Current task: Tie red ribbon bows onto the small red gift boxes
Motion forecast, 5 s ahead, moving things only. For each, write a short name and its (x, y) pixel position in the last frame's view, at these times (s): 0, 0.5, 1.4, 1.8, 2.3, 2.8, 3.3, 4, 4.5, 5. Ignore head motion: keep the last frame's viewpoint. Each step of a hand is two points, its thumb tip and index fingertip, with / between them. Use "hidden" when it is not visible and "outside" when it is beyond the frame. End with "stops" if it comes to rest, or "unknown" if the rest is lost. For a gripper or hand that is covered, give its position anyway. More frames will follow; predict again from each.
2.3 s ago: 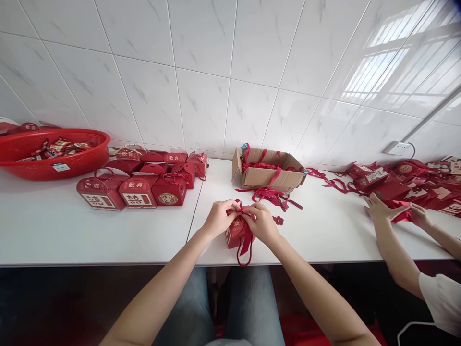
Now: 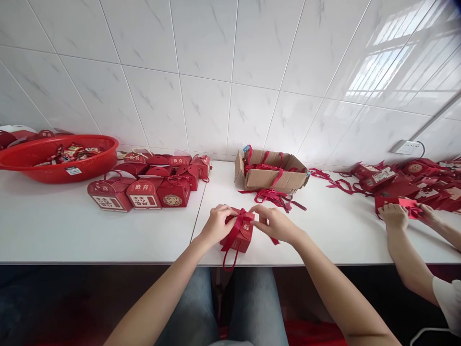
right hand: (254, 223)/(249, 216) (241, 219)/(248, 228) (244, 216)/(246, 220) (244, 216)/(248, 222) (244, 216)/(249, 222) (245, 216)/(250, 222) (246, 214)/(247, 220) (247, 218)/(246, 222) (251, 221)/(250, 224) (256, 220)/(255, 223)

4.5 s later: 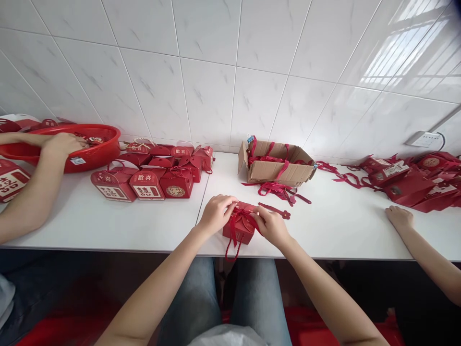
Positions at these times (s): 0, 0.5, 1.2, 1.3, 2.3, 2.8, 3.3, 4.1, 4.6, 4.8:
small red gift box: (239, 226) (241, 224) (243, 225) (243, 224) (243, 225) (244, 225) (242, 215) (243, 220) stops
left hand: (235, 204)/(239, 204) (235, 204)/(238, 206) (241, 213)/(239, 215) (241, 214)/(239, 216) (237, 213)/(238, 218) (239, 214)/(239, 214) (251, 232)/(258, 227) (243, 233)/(250, 229) (244, 235)/(247, 227) (226, 208)/(229, 201)
right hand: (254, 213)/(253, 216) (259, 212)/(258, 214) (250, 211)/(251, 200) (249, 212)/(246, 205) (247, 202)/(245, 203) (246, 200)/(245, 203) (245, 199)/(245, 201) (245, 198)/(242, 200) (257, 193)/(253, 193) (263, 196)/(261, 201)

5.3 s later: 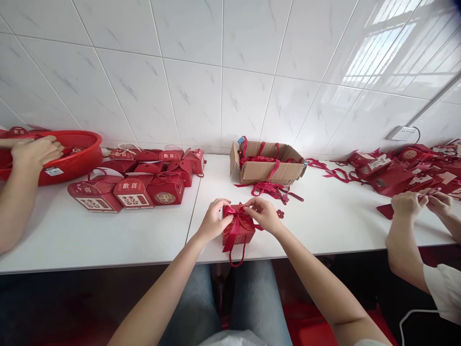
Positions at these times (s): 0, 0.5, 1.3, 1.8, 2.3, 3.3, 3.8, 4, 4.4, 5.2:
left hand: (231, 215)/(231, 212) (234, 209)/(228, 216) (240, 213)/(239, 214) (239, 214)/(238, 216) (237, 212)/(236, 209) (231, 208)/(233, 212) (235, 200)/(232, 210) (234, 200)/(226, 213) (240, 209)/(239, 210) (239, 214)/(238, 213)
right hand: (244, 208)/(247, 209) (244, 212)/(245, 206) (249, 211)/(244, 208) (252, 212)/(248, 209) (253, 211)/(248, 205) (248, 203)/(258, 212) (249, 204)/(256, 213) (247, 205)/(255, 215) (247, 202)/(256, 213) (250, 202)/(259, 212)

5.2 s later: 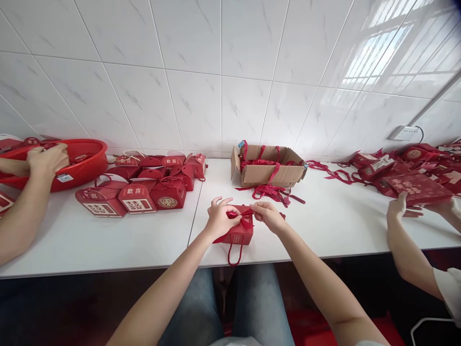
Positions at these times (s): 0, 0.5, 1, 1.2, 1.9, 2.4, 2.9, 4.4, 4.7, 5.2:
small red gift box: (237, 229) (237, 226) (237, 227) (236, 227) (236, 228) (236, 228) (236, 228) (324, 212) (316, 178) (316, 178)
red ribbon bow: (242, 215) (239, 214) (239, 214) (239, 214) (239, 216) (232, 219) (232, 219) (330, 203) (318, 168) (318, 168)
left hand: (240, 217)/(239, 216) (230, 211)/(233, 207) (231, 211)/(233, 210) (231, 214)/(233, 213) (230, 208)/(231, 200) (227, 216)/(221, 226) (226, 218)/(219, 228) (201, 238)/(200, 224) (202, 238)/(200, 225) (178, 212)/(152, 203)
right hand: (250, 204)/(259, 214) (257, 201)/(259, 212) (251, 225)/(262, 236) (248, 228)/(263, 238) (257, 211)/(262, 219) (232, 210)/(237, 212) (233, 210)/(236, 212) (318, 222)/(345, 216) (311, 220)/(311, 215) (274, 248)/(279, 234)

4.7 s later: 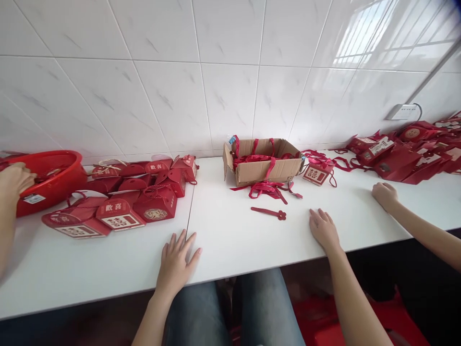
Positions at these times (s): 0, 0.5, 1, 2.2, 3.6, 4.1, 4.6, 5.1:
small red gift box: (120, 212) (120, 212) (116, 218) (239, 200) (239, 198) (229, 205) stops
red satin ribbon: hidden hidden hidden hidden (324, 179) (259, 188) (255, 189) (255, 190)
left hand: (198, 250)/(195, 235) (167, 226)/(137, 220) (142, 218)/(127, 212) (222, 259)/(220, 237) (242, 211)/(228, 184) (222, 213)/(224, 186) (229, 202)/(227, 188) (230, 202)/(232, 192)
right hand: (313, 217)/(312, 210) (277, 252)/(281, 235) (277, 253)/(280, 235) (276, 249)/(281, 234) (341, 127)/(330, 121) (247, 180)/(246, 180) (246, 183)/(245, 181) (246, 185)/(247, 183)

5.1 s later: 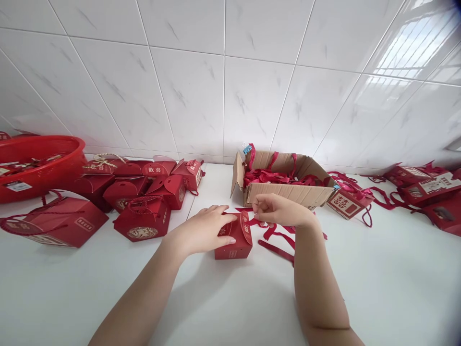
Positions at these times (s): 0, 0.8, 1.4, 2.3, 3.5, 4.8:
small red gift box: (233, 236) (233, 238) (233, 238) (233, 237) (231, 244) (231, 250)
red satin ribbon: (270, 229) (266, 236) (267, 235) (256, 231) (240, 240) (238, 239)
left hand: (233, 238)/(238, 220) (233, 228)/(238, 223) (236, 220)/(240, 226) (236, 239)/(216, 239) (218, 236)/(206, 244) (212, 232)/(204, 238)
right hand: (259, 219)/(260, 216) (250, 220)/(250, 218) (252, 221)/(252, 217) (242, 210)/(245, 214) (217, 231)/(238, 235) (216, 227)/(233, 233)

